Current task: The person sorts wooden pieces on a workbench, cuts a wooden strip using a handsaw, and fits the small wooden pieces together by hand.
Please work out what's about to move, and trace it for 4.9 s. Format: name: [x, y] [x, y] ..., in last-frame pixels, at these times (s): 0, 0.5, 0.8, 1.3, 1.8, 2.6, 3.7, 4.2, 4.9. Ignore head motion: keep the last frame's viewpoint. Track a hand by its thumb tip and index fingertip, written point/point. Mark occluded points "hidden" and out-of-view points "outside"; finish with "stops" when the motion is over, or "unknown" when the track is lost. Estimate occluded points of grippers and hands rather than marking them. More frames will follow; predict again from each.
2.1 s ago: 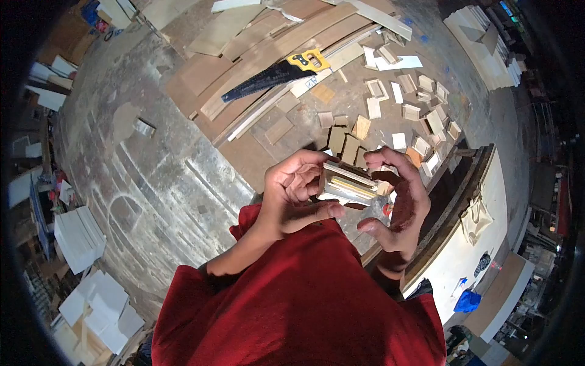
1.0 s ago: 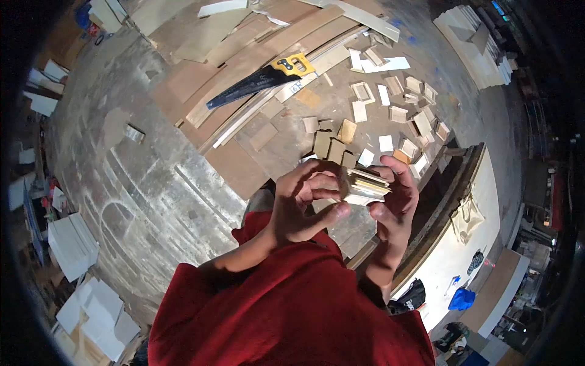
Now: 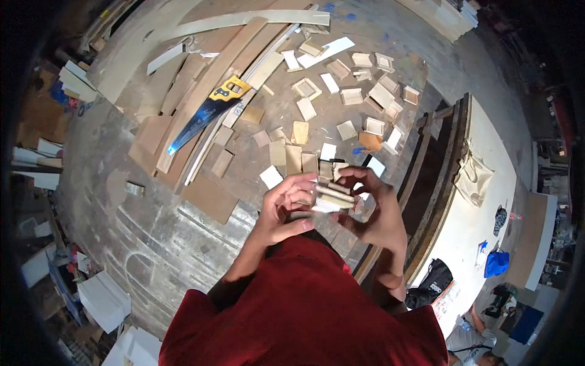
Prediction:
stack of small plywood pieces: [333, 197] [345, 107] [338, 102] [328, 104] stops
tan rectangular plywood panel: [278, 153] [278, 153] [278, 153] [278, 153] [278, 153] hidden [234, 151] [245, 159] [246, 157]
oblong plywood panel: [293, 160] [293, 160] [293, 160] [293, 160] [293, 160] hidden [285, 162] [293, 146] [292, 141]
left hand: [312, 223]/[314, 176] [226, 192]/[221, 167] [219, 194]/[214, 176] [215, 196]/[215, 184] [239, 212]/[231, 196] [278, 157]/[274, 138] [219, 149]/[224, 146] [238, 162]/[238, 161] [232, 164]/[226, 148]
right hand: [337, 216]/[343, 172] [340, 114]/[354, 93] [331, 109]/[346, 94] [330, 106]/[338, 100] [337, 112]/[352, 106] [290, 154]/[302, 145] [278, 158]/[290, 148] [302, 153]/[301, 149] [253, 164]/[255, 149]

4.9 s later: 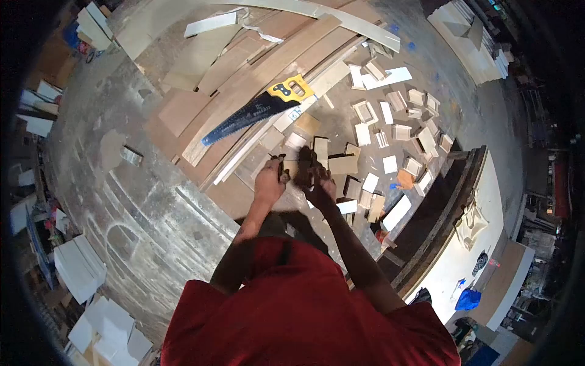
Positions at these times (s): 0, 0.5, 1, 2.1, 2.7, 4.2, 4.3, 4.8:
pale rectangular plywood panel: [267, 165] [268, 163] [258, 157] [264, 174] [266, 176] [280, 190] [278, 188] [294, 190]
small pinkish wooden square: [295, 141] [299, 148] [326, 179] [297, 212] hidden [327, 182] stops
left hand: [286, 179]/[281, 160] [265, 174]/[259, 159] [258, 172]/[255, 153] [286, 215]/[287, 213] [258, 178]/[267, 176] [263, 177]/[261, 171] [254, 174]/[250, 164] [238, 174]/[233, 163]
right hand: [305, 183]/[312, 169] [297, 148]/[299, 138] [331, 181]/[324, 173] [304, 225]/[307, 207] [303, 190]/[311, 177] [281, 187]/[286, 173] [281, 201]/[283, 183] [296, 200]/[302, 183]

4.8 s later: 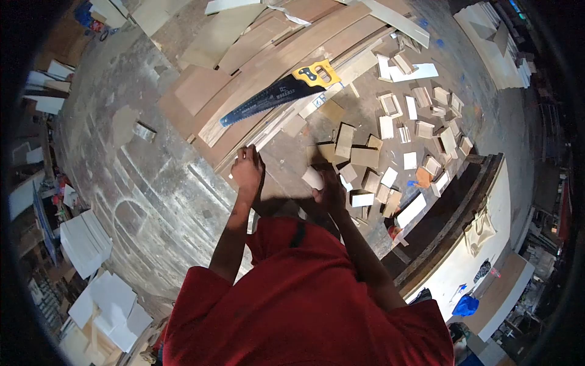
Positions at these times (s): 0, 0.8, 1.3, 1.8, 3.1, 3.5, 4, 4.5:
long thin wooden strip: hidden hidden hidden hidden [277, 133] [285, 133] [283, 142] [303, 122]
long narrow wooden slat: [306, 103] [303, 106] [306, 115] [299, 128] [296, 123] hidden hidden hidden
left hand: [257, 157]/[252, 146] [260, 160]/[253, 151] [266, 163]/[258, 163] [256, 156]/[256, 161] [222, 191]/[219, 192] [213, 205]/[217, 208] [202, 232]/[207, 230] [212, 209]/[213, 205]
right hand: [315, 189]/[322, 172] [315, 191]/[323, 175] [289, 160]/[298, 156] [280, 147]/[284, 154] [297, 111]/[298, 117] [298, 104]/[303, 114] [305, 101]/[308, 112] [308, 107]/[308, 116]

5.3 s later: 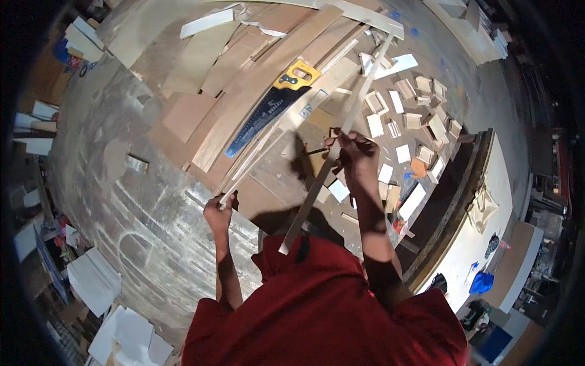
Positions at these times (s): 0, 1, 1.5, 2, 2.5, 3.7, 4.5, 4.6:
long thin wooden strip: [340, 142] [443, 213] [437, 232] [444, 220] [428, 225] [429, 225] [447, 237] [448, 237]
pale rectangular plywood panel: hidden [317, 189] [311, 193] [314, 191] [340, 186] [353, 207] [386, 237] [388, 239]
long narrow wooden slat: [271, 142] [280, 151] stops
left hand: [232, 196]/[223, 195] [323, 199]/[305, 180] [313, 198]/[303, 181] [307, 191]/[303, 187] [334, 193]/[324, 193] [346, 214]/[339, 200] [386, 254]/[383, 206] [388, 256]/[386, 207]
right hand: [341, 136]/[335, 136] [428, 207]/[428, 202] [421, 227]/[422, 223] [419, 211]/[421, 206] [417, 217]/[420, 214] [433, 231]/[434, 227] [456, 248]/[457, 245] [456, 247]/[457, 244]

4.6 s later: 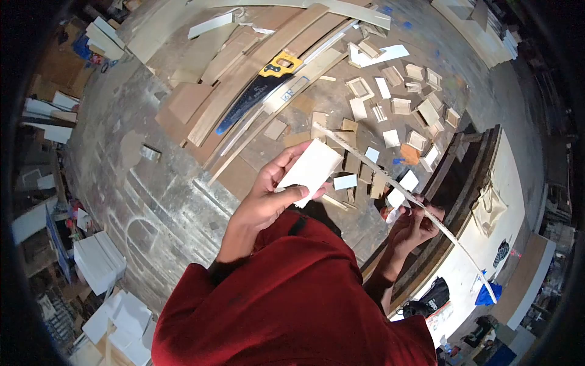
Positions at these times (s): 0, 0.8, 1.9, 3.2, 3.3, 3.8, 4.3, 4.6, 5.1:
long thin wooden strip: [409, 197] [410, 203] [427, 214] [409, 184] [405, 185] [402, 173] [403, 185] [398, 182] [393, 185]
pale rectangular plywood panel: [309, 172] [312, 174] [282, 168] [277, 153] stops
short pale plywood panel: [275, 129] [275, 129] [275, 129] [281, 125] [285, 121] [308, 123] [304, 131] [297, 131] [299, 133]
left hand: [310, 191]/[312, 145] [310, 184]/[315, 156] [282, 164]/[282, 165] [282, 133]/[274, 120] [290, 129]/[282, 117] [314, 138]/[305, 102] [310, 144]/[303, 109] stops
right hand: [421, 209]/[424, 207] [412, 210]/[419, 209] [419, 202]/[420, 202] [365, 157]/[368, 154] [372, 162]/[375, 159] [404, 182]/[410, 180] [411, 198]/[414, 197] [407, 199]/[409, 199] [406, 202]/[410, 198]

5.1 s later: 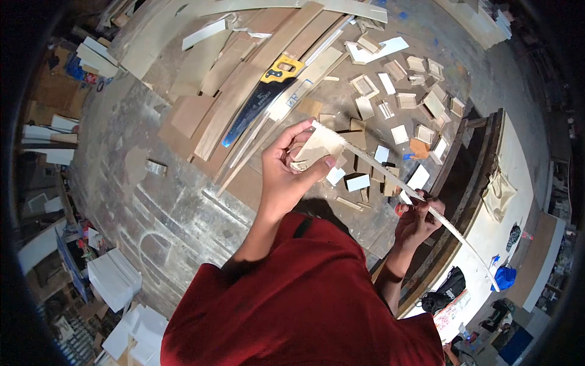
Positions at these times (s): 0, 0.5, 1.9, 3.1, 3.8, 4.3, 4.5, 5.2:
long thin wooden strip: [413, 194] [421, 196] [422, 197] [428, 198] [421, 254] [407, 259] [414, 254] [296, 134]
short pale plywood panel: [318, 151] [324, 153] [322, 154] hidden [265, 153] stops
left hand: [332, 161]/[315, 124] [337, 163]/[314, 124] [330, 165]/[316, 127] [276, 148]/[269, 136] [361, 228]/[361, 226] [365, 231]/[363, 230] [356, 236]/[358, 236] [370, 243]/[369, 237]
right hand: [425, 206]/[428, 202] [432, 210]/[434, 204] [434, 211]/[435, 207] [448, 202]/[441, 200] [408, 249]/[406, 245] [401, 253]/[394, 252] [423, 256]/[420, 254] [385, 233]/[380, 230]

